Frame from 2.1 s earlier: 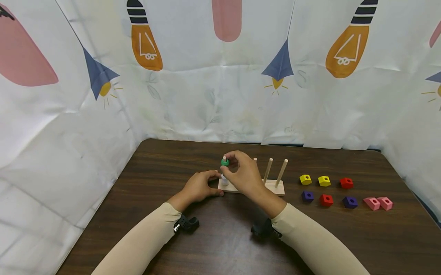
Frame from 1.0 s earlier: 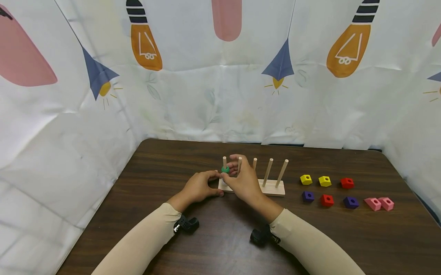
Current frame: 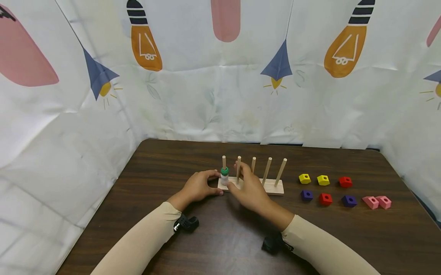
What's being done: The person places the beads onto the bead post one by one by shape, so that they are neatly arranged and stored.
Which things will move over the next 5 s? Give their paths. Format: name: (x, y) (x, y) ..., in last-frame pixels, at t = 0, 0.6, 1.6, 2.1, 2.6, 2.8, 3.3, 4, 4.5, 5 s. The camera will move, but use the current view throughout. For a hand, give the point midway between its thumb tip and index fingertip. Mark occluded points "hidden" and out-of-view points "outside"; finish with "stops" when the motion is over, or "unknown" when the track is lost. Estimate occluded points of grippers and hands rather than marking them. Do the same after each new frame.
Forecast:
purple square bead: (307, 196) (307, 196) (307, 196) (306, 195) (306, 195) (304, 194) (299, 174) (294, 155) (285, 150) (271, 150)
right hand: (225, 173) (250, 188) (299, 192) (300, 198) (301, 199) (299, 197) (295, 177) (290, 157) (279, 152) (265, 153)

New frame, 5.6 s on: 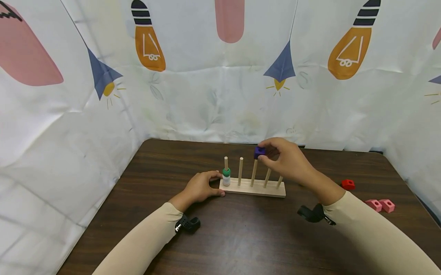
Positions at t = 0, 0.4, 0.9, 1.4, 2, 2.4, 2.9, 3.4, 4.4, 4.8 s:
purple square bead: (260, 153) (251, 153) (244, 155) (242, 158) (241, 165) (241, 169) (240, 174) (239, 181) stops
right hand: (253, 155) (244, 154) (237, 156) (234, 158) (235, 165) (237, 165) (236, 174) (236, 180) (245, 185) (263, 193)

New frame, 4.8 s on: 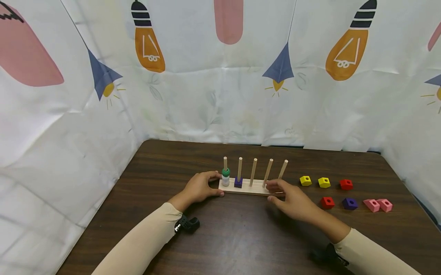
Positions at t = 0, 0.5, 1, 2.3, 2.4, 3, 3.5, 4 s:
red square bead: (327, 202) (327, 202) (327, 202) (316, 183) (314, 179) (305, 163) (295, 158) (280, 157)
right hand: (262, 193) (297, 192) (316, 199) (310, 185) (307, 182) (298, 164) (286, 160) (272, 160)

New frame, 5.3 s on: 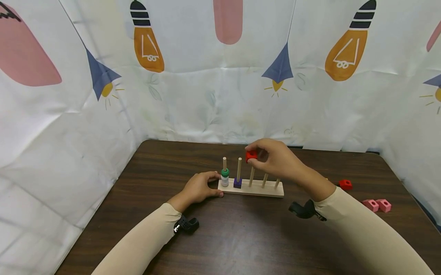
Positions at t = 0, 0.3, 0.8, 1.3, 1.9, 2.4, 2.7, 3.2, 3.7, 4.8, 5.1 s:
red square bead: (251, 156) (245, 156) (241, 154) (240, 161) (239, 167) (239, 171) (239, 175) (238, 179) stops
right hand: (241, 158) (234, 158) (229, 157) (228, 163) (230, 167) (239, 161) (237, 167) (236, 172) (241, 180) (299, 191) (319, 192)

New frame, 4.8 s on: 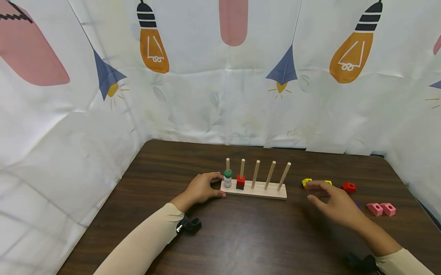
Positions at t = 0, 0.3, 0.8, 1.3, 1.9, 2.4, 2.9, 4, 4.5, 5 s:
purple square bead: (358, 205) (358, 205) (358, 205) (353, 207) (342, 195) (323, 177) (312, 164) (278, 155) (265, 156) (256, 156)
right hand: (302, 193) (323, 194) (348, 203) (350, 210) (338, 198) (321, 180) (309, 166) (273, 158) (260, 159) (250, 158)

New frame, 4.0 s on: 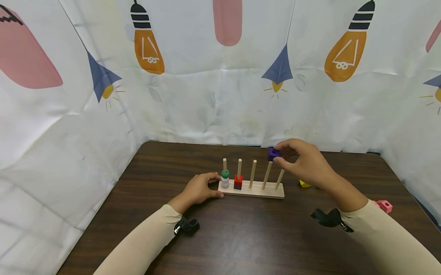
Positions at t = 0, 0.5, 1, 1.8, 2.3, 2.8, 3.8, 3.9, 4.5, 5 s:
purple square bead: (274, 154) (261, 155) (252, 155) (243, 157) (240, 163) (240, 168) (239, 176) stops
right hand: (269, 157) (257, 158) (247, 157) (236, 159) (234, 164) (234, 167) (235, 173) (236, 174) (240, 176) (252, 188)

